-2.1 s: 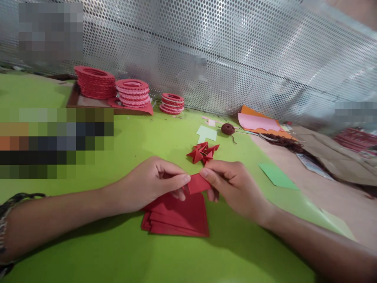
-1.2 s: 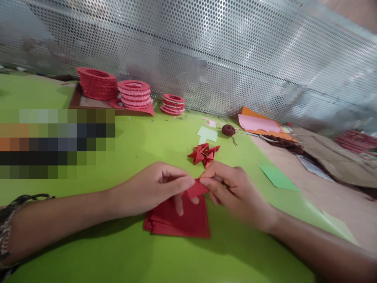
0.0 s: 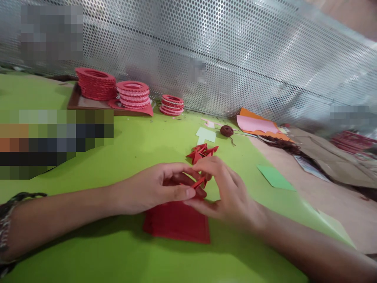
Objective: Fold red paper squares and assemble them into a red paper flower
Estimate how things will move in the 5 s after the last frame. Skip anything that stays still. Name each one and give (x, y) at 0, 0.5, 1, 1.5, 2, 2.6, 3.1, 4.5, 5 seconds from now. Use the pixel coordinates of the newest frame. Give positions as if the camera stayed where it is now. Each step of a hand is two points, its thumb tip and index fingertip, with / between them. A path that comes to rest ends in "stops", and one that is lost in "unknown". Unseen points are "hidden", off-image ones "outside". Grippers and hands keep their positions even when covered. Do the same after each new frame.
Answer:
small folded red paper piece: (199, 184) (195, 179) (185, 175) (187, 177) (188, 164) (197, 175) (194, 174) (192, 190) (189, 187)
left hand: (197, 191)/(209, 182) (193, 188)/(193, 182) (194, 186)/(190, 183) (194, 188)/(192, 183) (191, 174)/(189, 161) (193, 184)/(196, 183) (188, 172)/(185, 187) (192, 183)/(183, 200) (191, 175)/(188, 190)
right hand: (186, 199)/(189, 173) (207, 192)/(194, 183) (197, 183)/(195, 188) (194, 178)/(197, 175) (196, 174)/(200, 180) (201, 177)/(206, 179) (206, 181)/(199, 183) (196, 186)/(205, 205) (195, 200)/(192, 195)

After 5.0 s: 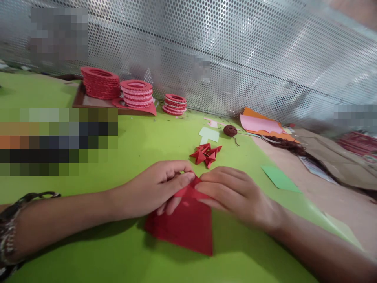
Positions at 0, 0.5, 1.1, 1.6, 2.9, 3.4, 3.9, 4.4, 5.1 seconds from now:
small folded red paper piece: (193, 187) (191, 179) (194, 174) (192, 177) (193, 172) (191, 171) (192, 188) (197, 185) (199, 188)
left hand: (195, 175)/(192, 190) (202, 190)/(197, 200) (195, 181)/(193, 203) (196, 183)/(190, 209) (194, 173)/(192, 190) (200, 177)/(190, 191) (198, 196)/(198, 203) (197, 178)/(182, 201) (197, 181)/(183, 202)
right hand: (199, 200)/(196, 195) (198, 182)/(202, 191) (205, 170)/(204, 180) (202, 177)/(204, 182) (208, 184)/(205, 188) (208, 205)/(199, 200) (202, 190)/(194, 192) (202, 206)/(198, 191) (204, 203)/(199, 195)

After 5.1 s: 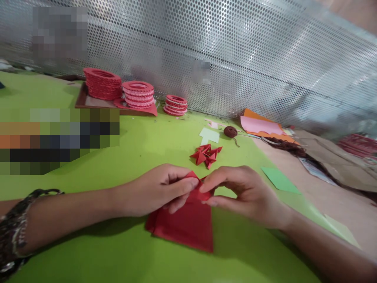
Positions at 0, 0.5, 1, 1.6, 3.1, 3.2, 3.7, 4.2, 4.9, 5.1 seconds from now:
small folded red paper piece: (199, 187) (198, 186) (198, 182) (198, 182) (194, 182) stops
left hand: (198, 181)/(183, 202) (197, 180)/(183, 202) (197, 178)/(183, 200) (197, 178)/(190, 200) (198, 180)/(187, 194) (198, 180)/(186, 195) (199, 182)/(189, 196) (199, 185)/(191, 199) (198, 184)/(191, 203) (197, 186)/(189, 205)
right hand: (204, 202)/(199, 194) (203, 199)/(201, 195) (213, 203)/(202, 198) (212, 189)/(205, 192) (205, 193)/(204, 199) stops

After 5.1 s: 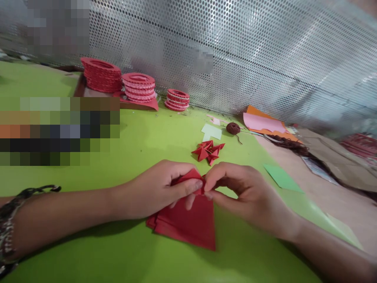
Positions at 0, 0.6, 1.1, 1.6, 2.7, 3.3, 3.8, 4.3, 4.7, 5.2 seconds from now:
small folded red paper piece: (195, 178) (195, 176) (195, 177) (195, 176) (201, 181) (198, 177) (197, 172) (198, 177) (195, 170) (203, 175)
left hand: (200, 183)/(192, 203) (201, 179)/(197, 198) (200, 181)/(194, 201) (202, 179)/(198, 198) (203, 183)/(197, 200) (201, 187)/(197, 204) (202, 178)/(199, 196) (197, 179)/(199, 209) (204, 184)/(210, 205) (199, 183)/(199, 204)
right hand: (207, 193)/(206, 196) (205, 190)/(204, 194) (206, 191)/(202, 193) (207, 188)/(203, 190) (210, 196)/(206, 197) (206, 177)/(203, 177) (203, 180)/(205, 181) (199, 189)/(201, 188) (205, 183)/(197, 183) (204, 174)/(205, 179)

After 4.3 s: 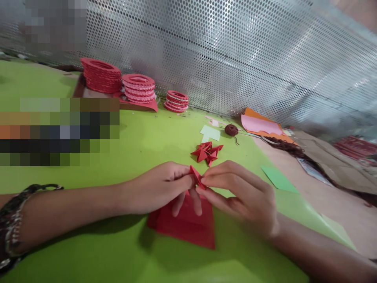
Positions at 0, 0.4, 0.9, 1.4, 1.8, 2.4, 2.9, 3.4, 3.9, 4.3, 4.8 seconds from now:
small folded red paper piece: (197, 178) (195, 170) (202, 176) (203, 175) (210, 177) hidden hidden hidden hidden hidden hidden
red paper sheet folded into a strip: hidden hidden hidden hidden (194, 205) (193, 197) (207, 171) (202, 170) (200, 184) (197, 182) (200, 178)
left hand: (196, 180)/(198, 208) (203, 184)/(208, 205) (198, 183)/(198, 204) (200, 182)/(199, 204) (196, 218)/(199, 186) (189, 218)/(193, 168) (196, 176)/(191, 183) (199, 175)/(205, 173) (201, 175)/(199, 179) (196, 168)/(188, 182) (197, 166)/(197, 179)
right hand: (198, 189)/(200, 188) (204, 183)/(197, 183) (203, 174)/(204, 179) (203, 177)/(208, 186) (212, 170)/(214, 161) (208, 182)/(200, 183) (209, 171)/(210, 168) (215, 181)/(200, 165) (199, 181)/(199, 193) (196, 179)/(204, 198) (197, 181)/(212, 197)

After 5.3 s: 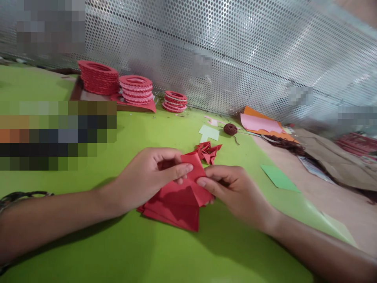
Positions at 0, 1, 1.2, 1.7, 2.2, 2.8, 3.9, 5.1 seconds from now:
red paper sheet folded into a strip: (197, 179) (200, 181) (201, 187) (193, 191) (195, 191) (197, 192) (202, 183) (206, 185)
left hand: (193, 168)/(186, 181) (183, 143)/(182, 160) (195, 169)/(191, 181) (196, 178)/(190, 186) (197, 181)/(194, 189) (197, 180)/(193, 193) (195, 175)/(190, 186) (197, 179)/(195, 186)
right hand: (195, 180)/(202, 198) (206, 179)/(217, 206) (203, 179)/(212, 205) (201, 178)/(203, 195) (201, 175)/(208, 189) (201, 177)/(206, 192) (195, 182)/(209, 212) (210, 176)/(215, 193)

